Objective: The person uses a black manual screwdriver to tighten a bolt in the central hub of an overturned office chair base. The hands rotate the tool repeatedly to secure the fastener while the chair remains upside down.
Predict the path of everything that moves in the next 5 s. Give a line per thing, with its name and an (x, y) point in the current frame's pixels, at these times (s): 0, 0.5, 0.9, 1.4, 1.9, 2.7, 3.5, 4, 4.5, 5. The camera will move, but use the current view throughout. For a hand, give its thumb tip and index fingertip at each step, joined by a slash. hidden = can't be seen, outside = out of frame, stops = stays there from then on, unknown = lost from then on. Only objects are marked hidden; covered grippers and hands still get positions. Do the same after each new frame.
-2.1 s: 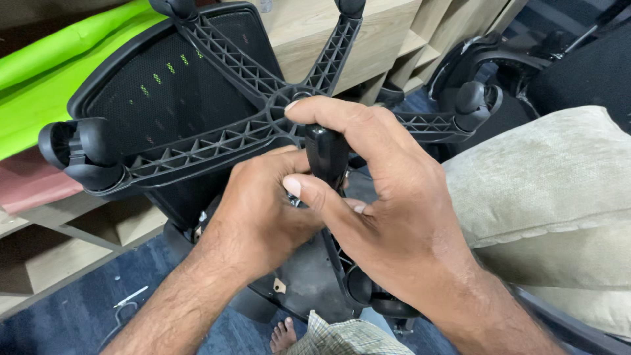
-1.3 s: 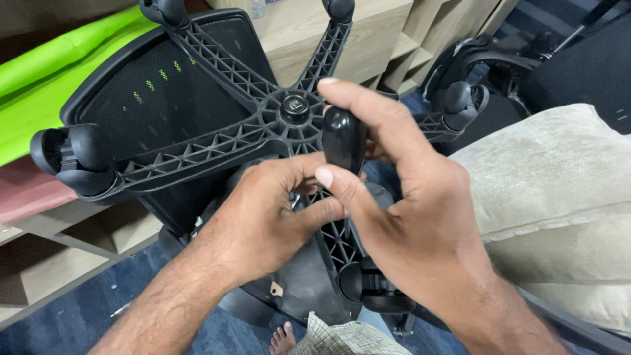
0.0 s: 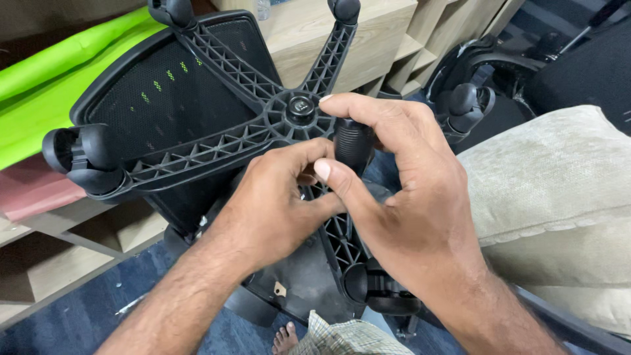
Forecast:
black manual screwdriver: (351, 153) (359, 158) (361, 160) (357, 158) (352, 142) (339, 148) (343, 148) (338, 147) (339, 140) (329, 134)
left hand: (337, 199)/(320, 185) (353, 203)/(340, 180) (346, 206)/(338, 189) (350, 205)/(339, 192) (350, 193)/(355, 158) (348, 192)/(340, 148) (342, 192)/(351, 169) (334, 192)/(339, 180) (339, 199)/(344, 174) (334, 199)/(335, 167)
right hand: (328, 167)/(334, 102) (327, 163)/(332, 103) (335, 166)/(333, 102) (335, 168)/(338, 94) (339, 159)/(342, 82) (326, 166)/(334, 97) (327, 159)/(327, 97) (331, 162)/(328, 101) (317, 157)/(332, 74) (308, 144)/(315, 64)

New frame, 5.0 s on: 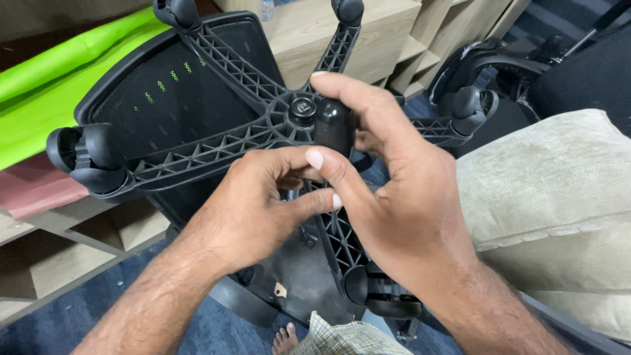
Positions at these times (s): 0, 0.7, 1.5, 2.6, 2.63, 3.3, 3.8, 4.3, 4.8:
black manual screwdriver: (332, 140) (325, 148) (330, 151) (342, 124) (342, 125) (313, 130) (320, 130) (305, 145) (312, 140)
left hand: (337, 205)/(337, 173) (328, 197)/(327, 169) (345, 221)/(327, 186) (336, 185)/(333, 146) (334, 187)/(332, 148) (333, 185)/(326, 148) (334, 188)/(326, 148) (332, 182)/(328, 146) (330, 189)/(328, 145)
right hand: (311, 151)/(318, 72) (313, 168)/(310, 88) (309, 159)/(311, 106) (308, 138)/(326, 49) (307, 141)/(324, 55) (313, 150)/(303, 85) (304, 141)/(299, 80) (298, 164)/(271, 97) (304, 153)/(284, 90)

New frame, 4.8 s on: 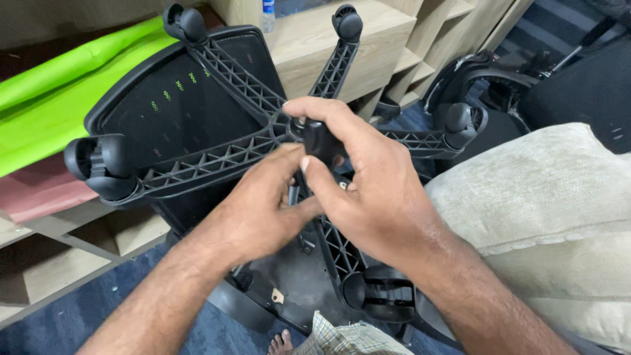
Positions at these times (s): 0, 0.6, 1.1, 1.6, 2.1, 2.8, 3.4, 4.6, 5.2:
black manual screwdriver: (318, 150) (333, 140) (348, 149) (362, 124) (355, 148) (374, 126) (362, 145) (364, 140) (368, 140)
left hand: (334, 196)/(333, 154) (338, 187)/(339, 158) (342, 185)/(341, 153) (360, 172)/(352, 142) (347, 191)/(342, 173) (322, 211)/(322, 189) (325, 214)/(331, 192) (363, 169)/(338, 166) (370, 171)/(356, 146)
right hand: (311, 162)/(294, 103) (322, 148)/(310, 94) (339, 165)/(339, 105) (357, 148)/(358, 59) (343, 163)/(342, 93) (368, 144)/(382, 61) (348, 149)/(356, 93) (362, 149)/(351, 98) (357, 148)/(349, 100)

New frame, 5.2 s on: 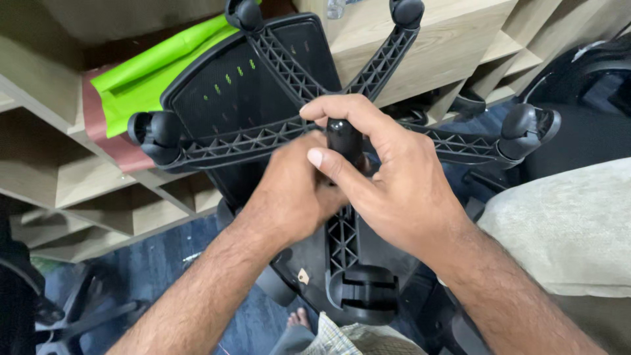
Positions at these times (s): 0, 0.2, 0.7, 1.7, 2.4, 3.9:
black manual screwdriver: (344, 151) (346, 145) (343, 144) (333, 148) (309, 130) (308, 137)
left hand: (352, 181)/(344, 154) (358, 194)/(353, 179) (343, 200)/(324, 178) (323, 197)/(323, 185) (310, 183)/(324, 159) (310, 184)/(322, 159)
right hand: (317, 159)/(315, 111) (327, 154)/(313, 99) (312, 142)/(314, 91) (301, 156)/(313, 101) (279, 142)/(279, 61) (283, 145)/(279, 96)

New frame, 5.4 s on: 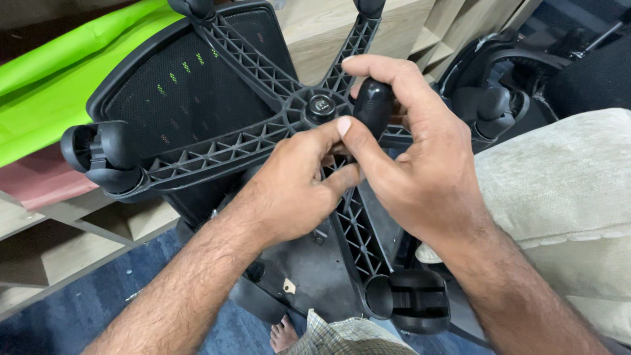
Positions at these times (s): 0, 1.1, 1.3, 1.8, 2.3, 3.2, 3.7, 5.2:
black manual screwdriver: (370, 118) (358, 125) (350, 125) (361, 113) (371, 106) (364, 114) (372, 112) (373, 115)
left hand: (360, 173)/(357, 143) (351, 175)/(353, 127) (351, 185)/(344, 137) (353, 167)/(347, 115) (369, 157)/(361, 104) (361, 160)/(368, 133) (371, 168)/(366, 148) (383, 172)/(380, 143)
right hand: (344, 119)/(347, 65) (337, 139)/(341, 70) (335, 141)/(335, 76) (341, 137)/(344, 50) (345, 125)/(355, 40) (349, 131)/(354, 68) (352, 117)/(355, 71) (354, 124)/(357, 69)

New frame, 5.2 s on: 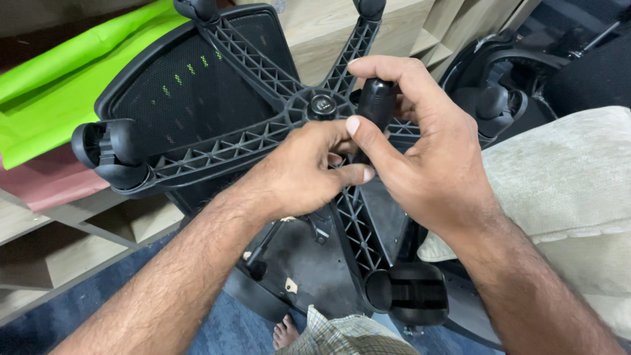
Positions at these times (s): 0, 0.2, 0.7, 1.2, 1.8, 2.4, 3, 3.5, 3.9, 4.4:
black manual screwdriver: (374, 115) (360, 114) (370, 116) (365, 112) (376, 108) (365, 120) (369, 116) (369, 115) (359, 114) (371, 112)
left hand: (384, 172)/(381, 143) (361, 173)/(332, 157) (371, 174)/(345, 165) (367, 176)/(345, 155) (375, 173)/(375, 124) (358, 173)/(350, 154) (358, 183)/(350, 151) (366, 187)/(342, 159) (354, 175)/(342, 155) (363, 170)/(349, 154)
right hand: (356, 125)/(358, 70) (345, 124)/(344, 65) (342, 119)/(355, 60) (350, 122)/(356, 59) (373, 121)/(368, 60) (336, 126)/(344, 62) (346, 118)/(352, 65) (345, 117)/(351, 64) (340, 126)/(348, 61) (350, 124)/(359, 54)

